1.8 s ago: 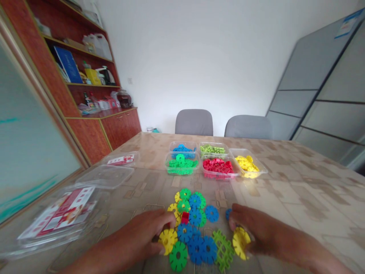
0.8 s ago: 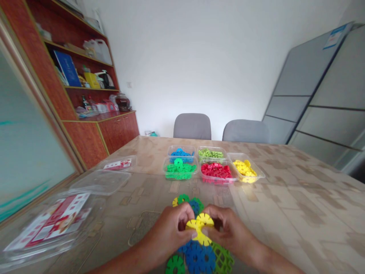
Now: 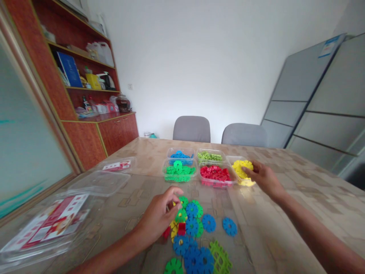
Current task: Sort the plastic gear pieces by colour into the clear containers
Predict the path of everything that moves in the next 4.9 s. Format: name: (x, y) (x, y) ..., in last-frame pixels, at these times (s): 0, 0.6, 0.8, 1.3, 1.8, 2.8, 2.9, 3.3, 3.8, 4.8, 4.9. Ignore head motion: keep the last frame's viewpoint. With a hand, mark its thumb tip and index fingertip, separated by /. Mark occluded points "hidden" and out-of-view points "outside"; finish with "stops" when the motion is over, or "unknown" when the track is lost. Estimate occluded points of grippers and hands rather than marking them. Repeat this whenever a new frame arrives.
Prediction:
blue gear piece: (229, 226) (229, 226) (229, 226) (224, 225) (210, 222) (206, 251) (202, 245) (195, 234) (191, 153) hidden hidden
blue gear piece: (209, 223) (209, 223) (209, 223) (209, 223) (209, 224) (206, 253) (203, 246) (196, 234) (192, 153) hidden hidden
blue gear piece: (205, 261) (205, 261) (205, 261) (205, 261) (205, 261) (193, 257) (194, 253) (193, 234) (192, 153) hidden hidden
green gear piece: (198, 209) (198, 209) (198, 209) (198, 209) (198, 209) (198, 209) (198, 209) (198, 209) (198, 209) (196, 216) (196, 218)
yellow gear piece: (169, 220) (169, 220) (169, 220) (171, 214) hidden hidden hidden hidden (162, 226) stops
left hand: (180, 206)/(182, 197) (170, 199)/(174, 198) (175, 206)/(182, 201) (181, 216)/(184, 216) outside/(197, 245) (185, 264)/(184, 256) (186, 258)/(185, 253) (188, 240)/(184, 238) (176, 200)/(174, 204) (176, 212)/(179, 213) (179, 219)/(183, 214)
right hand: (240, 168)/(245, 171) (236, 188)/(233, 188) (233, 221)/(229, 218) (228, 225)/(223, 221) (210, 231)/(209, 220) (204, 273)/(208, 250) (201, 262)/(204, 240) (193, 248)/(198, 236) (190, 152)/(193, 153) (202, 219)/(197, 216) (199, 225)/(193, 216)

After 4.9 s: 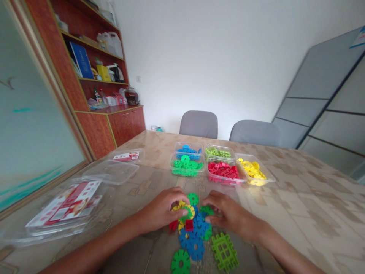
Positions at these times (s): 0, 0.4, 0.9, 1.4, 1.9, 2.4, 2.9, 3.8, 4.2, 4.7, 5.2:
small red cube piece: (189, 225) (189, 225) (189, 225) (189, 225) (189, 225) (189, 225) (183, 243) (196, 272) stops
small red cube piece: (174, 225) (174, 225) (174, 225) (174, 225) (174, 225) (174, 225) (174, 225) (174, 225) (171, 232) (167, 239) (169, 232)
green gear piece: (186, 214) (184, 218) (184, 219) (184, 211) (169, 234) (169, 234) (169, 234) (169, 234) (176, 240) (174, 230) (174, 215)
green gear piece: (193, 199) (193, 199) (193, 199) (203, 207) (213, 220) stops
green gear piece: (207, 213) (221, 236) stops
yellow gear piece: (185, 201) (185, 201) (185, 201) (185, 201) (185, 201) (184, 205) (172, 211) (169, 209) (162, 243) (163, 221) (165, 213)
yellow gear piece: (176, 218) (176, 218) (176, 218) (176, 218) (176, 218) (176, 218) (176, 218) (176, 218) (180, 224) (184, 231) (188, 230)
blue gear piece: (202, 223) (210, 225) (222, 227) stops
left hand: (187, 212)/(191, 207) (186, 208)/(188, 206) (180, 230)/(185, 211) (183, 202)/(189, 196) (184, 215)/(183, 212) (183, 211)/(188, 201) (171, 213)/(172, 209) (169, 215)/(168, 208) (172, 258)/(174, 251) (173, 229)/(175, 225) (170, 217)/(173, 222)
right hand: (207, 219)/(201, 210) (215, 219)/(213, 218) (208, 220)/(206, 214) (203, 205)/(201, 206) (203, 212)/(206, 215) (199, 213)/(195, 212) (187, 243)/(183, 243) (189, 239)/(190, 242) (185, 236)/(185, 238) (188, 244)/(186, 229) (190, 236)/(186, 228)

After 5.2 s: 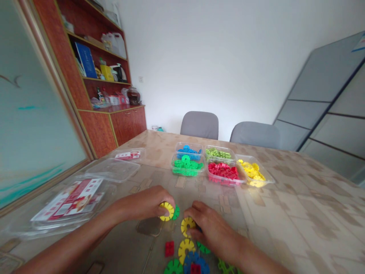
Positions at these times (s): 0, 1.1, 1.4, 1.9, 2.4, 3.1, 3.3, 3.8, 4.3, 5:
yellow gear piece: (166, 211) (164, 230) (167, 228) (173, 219) (187, 209) (191, 212) (210, 187) (255, 171) hidden hidden
yellow gear piece: (188, 227) (184, 253) (186, 259) (187, 256) (196, 209) (197, 209) (212, 186) (255, 171) hidden hidden
yellow gear piece: (186, 250) (183, 262) (185, 260) (186, 257) (196, 209) (197, 209) (212, 186) (255, 171) hidden hidden
left hand: (171, 215)/(173, 220) (169, 231)/(172, 241) (167, 233)/(174, 235) (176, 223)/(179, 225) (188, 216)/(185, 207) (189, 217)/(185, 209) (187, 207)/(188, 202) (182, 204)/(185, 203) (175, 210)/(180, 204) (188, 229)/(193, 222)
right hand: (189, 235)/(186, 226) (183, 261)/(181, 252) (190, 273)/(182, 248) (185, 267)/(186, 248) (194, 208)/(200, 207) (195, 210)/(200, 206) (212, 183)/(214, 182) (260, 166)/(258, 168) (230, 195)/(226, 195) (226, 230)/(219, 227)

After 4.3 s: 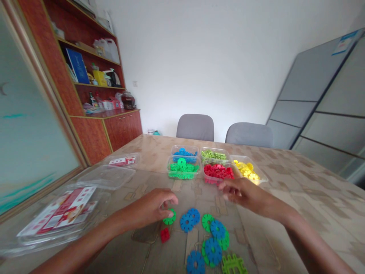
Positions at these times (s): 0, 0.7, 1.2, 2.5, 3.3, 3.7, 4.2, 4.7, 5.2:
green gear piece: (208, 253) (208, 253) (208, 253) (208, 253) (205, 238) stops
blue gear piece: (217, 229) (219, 230) (213, 255) (207, 221) (208, 223) (207, 225) (202, 228) (194, 217) (197, 178)
blue gear piece: (213, 250) (213, 250) (214, 258) (207, 221) (208, 223) (207, 225) (202, 228) (194, 217) (197, 179)
blue gear piece: (193, 216) (193, 216) (189, 223) hidden (183, 259) (184, 254) (187, 234) (193, 217) (198, 179)
blue gear piece: (187, 221) (183, 222) (185, 222) hidden (183, 258) (184, 254) (187, 234) (192, 217) (195, 178)
blue gear piece: (196, 263) (196, 263) (196, 263) hidden (183, 259) (184, 254) (187, 234) (193, 217) (198, 179)
left hand: (171, 215)/(176, 208) (185, 233)/(190, 226) (191, 236)/(201, 218) unknown
right hand: (225, 196)/(221, 196) (223, 232)/(216, 229) (223, 261)/(210, 244) (212, 220)/(211, 228) (215, 218)/(210, 225) (213, 221)/(209, 226) (207, 224)/(202, 227) (196, 217)/(201, 212) (195, 176)/(197, 175)

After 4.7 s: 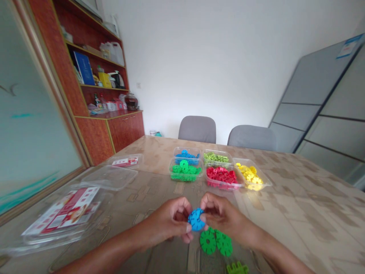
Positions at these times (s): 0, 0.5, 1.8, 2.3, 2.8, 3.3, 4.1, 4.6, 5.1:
green gear piece: hidden hidden hidden hidden hidden (181, 223) (170, 226) (189, 229) (191, 219)
green gear piece: (170, 220) (170, 220) (170, 220) (170, 220) (170, 220) (170, 222) (171, 226) (189, 229) (191, 219)
green gear piece: (211, 222) (211, 222) (211, 222) (211, 222) (211, 222) (211, 222) (211, 233) (203, 224) (194, 212)
green gear piece: (224, 244) (224, 244) (224, 244) (228, 248) (213, 242) (214, 241) (212, 235) (203, 224) (194, 212)
green gear piece: (208, 241) (208, 241) (208, 241) (208, 241) (208, 241) (213, 242) (212, 235) (203, 224) (194, 212)
blue gear piece: (197, 220) (201, 181) hidden hidden hidden hidden hidden hidden hidden
blue gear piece: (197, 220) (201, 181) hidden hidden hidden hidden hidden hidden hidden
blue gear piece: (196, 220) (201, 181) hidden hidden hidden hidden hidden hidden hidden
blue gear piece: (196, 220) (201, 181) hidden hidden hidden hidden hidden hidden hidden
blue gear piece: (196, 220) (201, 181) hidden hidden hidden hidden hidden hidden hidden
left hand: (195, 230)/(189, 219) (178, 194)/(178, 187) (163, 241)/(177, 222) unknown
right hand: (200, 220)/(204, 215) (198, 178)/(200, 177) (226, 249)/(223, 231) (237, 255)/(225, 240) (221, 250)/(211, 239) (219, 246)/(213, 237) (218, 242)/(215, 230) (202, 229)/(210, 223) (193, 215)/(200, 209)

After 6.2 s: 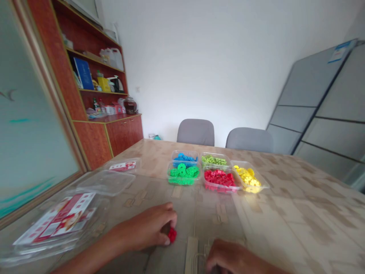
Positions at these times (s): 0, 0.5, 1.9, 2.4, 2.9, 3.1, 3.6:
lime green lattice piece: hidden hidden (235, 233) (215, 157) hidden hidden hidden
small red cube piece: (172, 235) (190, 221) hidden hidden hidden hidden hidden
left hand: (164, 245)/(172, 233) (181, 228)/(183, 225) (184, 213)/(189, 219) (184, 217)/(189, 223) stops
right hand: outside (212, 264)/(206, 259) (235, 242)/(217, 213) unknown

